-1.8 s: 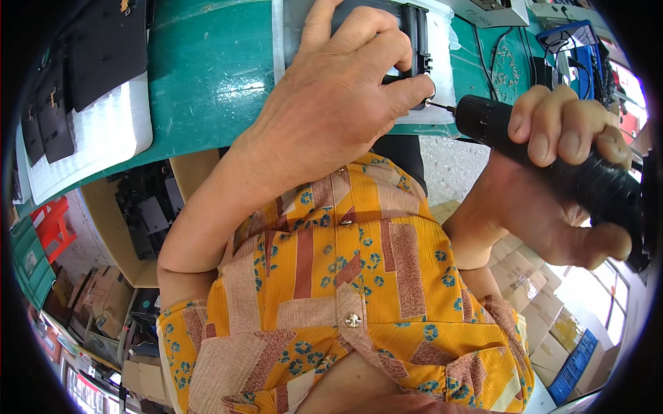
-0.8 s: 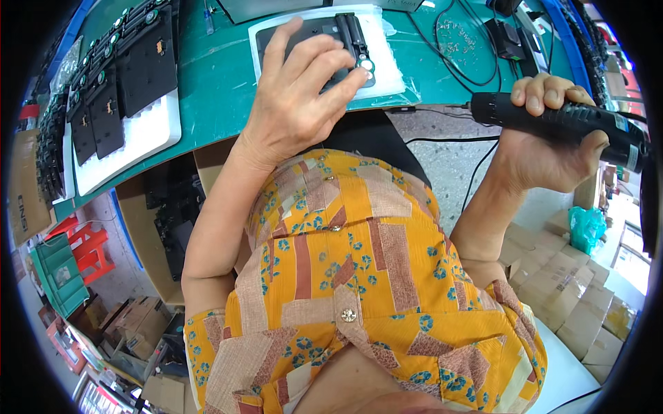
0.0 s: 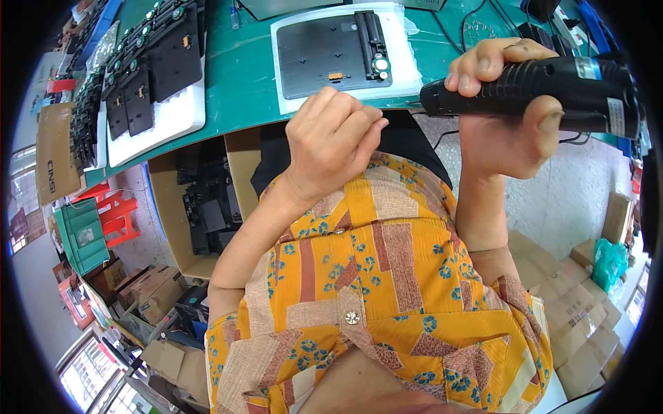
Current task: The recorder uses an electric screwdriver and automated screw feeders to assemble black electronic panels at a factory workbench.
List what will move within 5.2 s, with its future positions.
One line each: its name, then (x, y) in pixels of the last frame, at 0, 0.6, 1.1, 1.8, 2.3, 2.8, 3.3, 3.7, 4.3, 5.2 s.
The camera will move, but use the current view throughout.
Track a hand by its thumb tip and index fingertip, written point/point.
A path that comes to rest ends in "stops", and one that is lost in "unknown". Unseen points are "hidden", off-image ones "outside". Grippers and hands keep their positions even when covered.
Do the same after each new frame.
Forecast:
black electric screwdriver: (530, 93) (534, 128) (543, 128) (505, 77) (495, 70) (484, 51) (471, 45) (457, 40) (441, 31) outside
left hand: (375, 121)/(374, 117) (377, 132)/(379, 123) (386, 134)/(392, 121) (389, 122)/(395, 103) (394, 123)/(398, 103) (354, 102)/(355, 89) (353, 106)/(363, 90) (350, 108)/(362, 91) (351, 107)/(363, 88) (354, 99)/(352, 84)
right hand: (573, 137)/(516, 52) (600, 196)/(533, 78) (638, 236)/(600, 83) unknown

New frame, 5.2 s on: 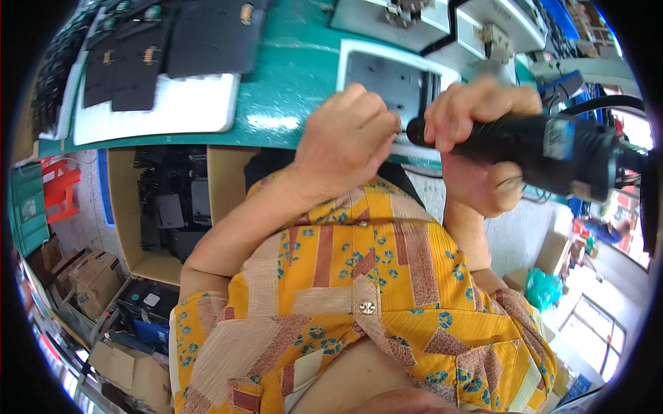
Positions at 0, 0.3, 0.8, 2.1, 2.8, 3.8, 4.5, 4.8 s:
black electric screwdriver: (518, 143) (492, 136) (499, 135) (564, 222) (554, 178) (521, 183) (507, 191) (506, 171)
left hand: (382, 143)/(391, 133) (401, 153)/(396, 147) (396, 140)/(391, 135) (383, 154)/(390, 134) (389, 154)/(394, 130) (405, 172)/(409, 161) (396, 171)/(401, 164) (378, 162)/(388, 154)
right hand: (510, 185)/(481, 103) (469, 139)/(472, 105) (486, 136)/(480, 100) (573, 235)/(574, 200) (563, 207)/(558, 155) (581, 262)/(570, 169) (570, 280)/(557, 171) (572, 261)/(558, 156)

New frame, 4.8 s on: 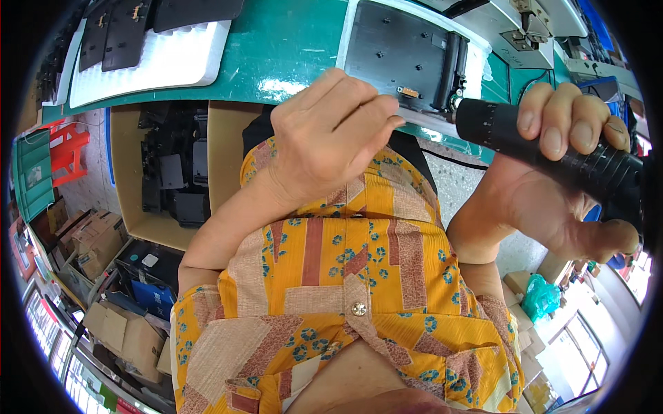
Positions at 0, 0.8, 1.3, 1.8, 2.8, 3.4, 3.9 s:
black electric screwdriver: (549, 148) (525, 105) (525, 103) (529, 115) (558, 128) (549, 129) (569, 128)
black panel with hinged arm: (404, 60) (404, 60) (404, 60) (404, 60) (401, 58) (424, 59) (417, 93)
left hand: (382, 118)/(394, 107) (378, 126)/(398, 112) (382, 127)/(397, 113) (389, 135)/(403, 122) (384, 95)/(414, 25) (431, 80)/(449, 46) (468, 128)/(461, 92)
right hand: (606, 288)/(622, 143) (614, 256)/(584, 82) (613, 262)/(582, 72) (612, 291)/(574, 73) (575, 137)/(569, 97) (580, 143)/(567, 102) (603, 127)/(582, 92)

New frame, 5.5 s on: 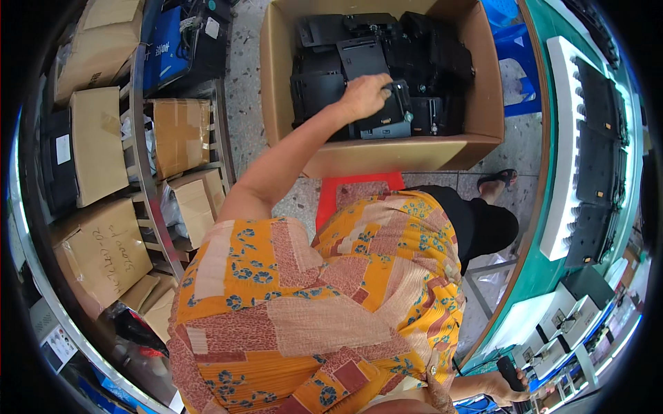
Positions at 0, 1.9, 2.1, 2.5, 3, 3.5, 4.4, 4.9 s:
black electric screwdriver: (511, 377) (514, 383) (514, 384) (509, 385) (499, 386) (499, 393) stops
black panel with hinged arm: (381, 108) (373, 70) hidden hidden hidden hidden hidden hidden
left hand: (386, 93)/(388, 83) (375, 64)/(377, 49) (373, 86)/(362, 58) (353, 85)/(364, 68) (375, 54)/(372, 37) (564, 263)/(570, 270) (579, 183)/(573, 187) (590, 174)/(579, 171)
right hand: (534, 386)/(532, 379) (540, 382)/(539, 375) (530, 391)/(530, 385) (524, 393)/(523, 384) (507, 398)/(513, 385) (501, 400)/(511, 386) stops

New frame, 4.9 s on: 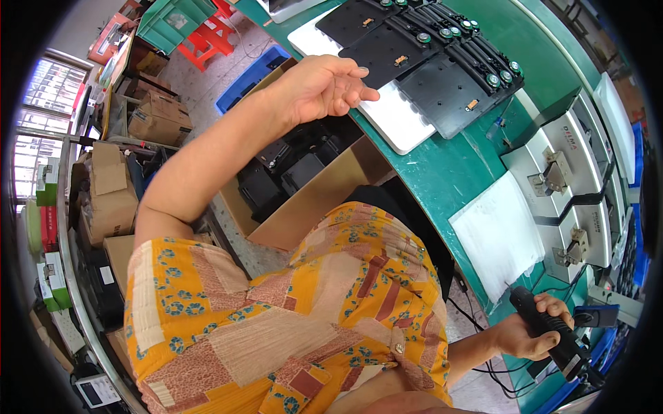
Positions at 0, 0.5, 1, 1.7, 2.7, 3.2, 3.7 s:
black panel with hinged arm: (383, 52) (386, 47) (384, 44) (452, 177) (495, 228) (503, 228) (503, 228)
left hand: (363, 68)/(362, 78) (365, 68)/(363, 76) (366, 69)/(366, 74) (384, 173)/(373, 179) (456, 211)/(441, 209) (461, 249)/(472, 250) (469, 271)/(490, 275)
right hand: (553, 338)/(565, 311) (554, 339)/(565, 311) (555, 333)/(567, 309) (537, 367)/(567, 312) (531, 385)/(565, 320) (527, 410)/(571, 339) (544, 398)/(581, 326)

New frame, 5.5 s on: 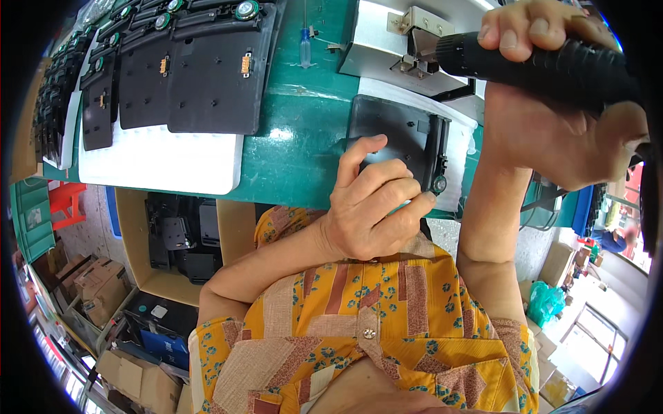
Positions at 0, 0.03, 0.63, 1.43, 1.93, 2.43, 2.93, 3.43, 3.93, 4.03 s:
black electric screwdriver: (539, 68) (541, 68) (545, 195) (525, 187) (520, 185) (524, 196) (554, 184) (543, 81) (546, 71) (547, 70)
left hand: (413, 209)/(421, 202) (414, 208)/(422, 202) (408, 205)/(434, 192) (404, 196)/(429, 187) (411, 200)/(432, 187) (416, 206)/(434, 191) (417, 198)/(431, 188) (425, 204)/(432, 192) (427, 203)/(438, 193) (427, 204)/(439, 193)

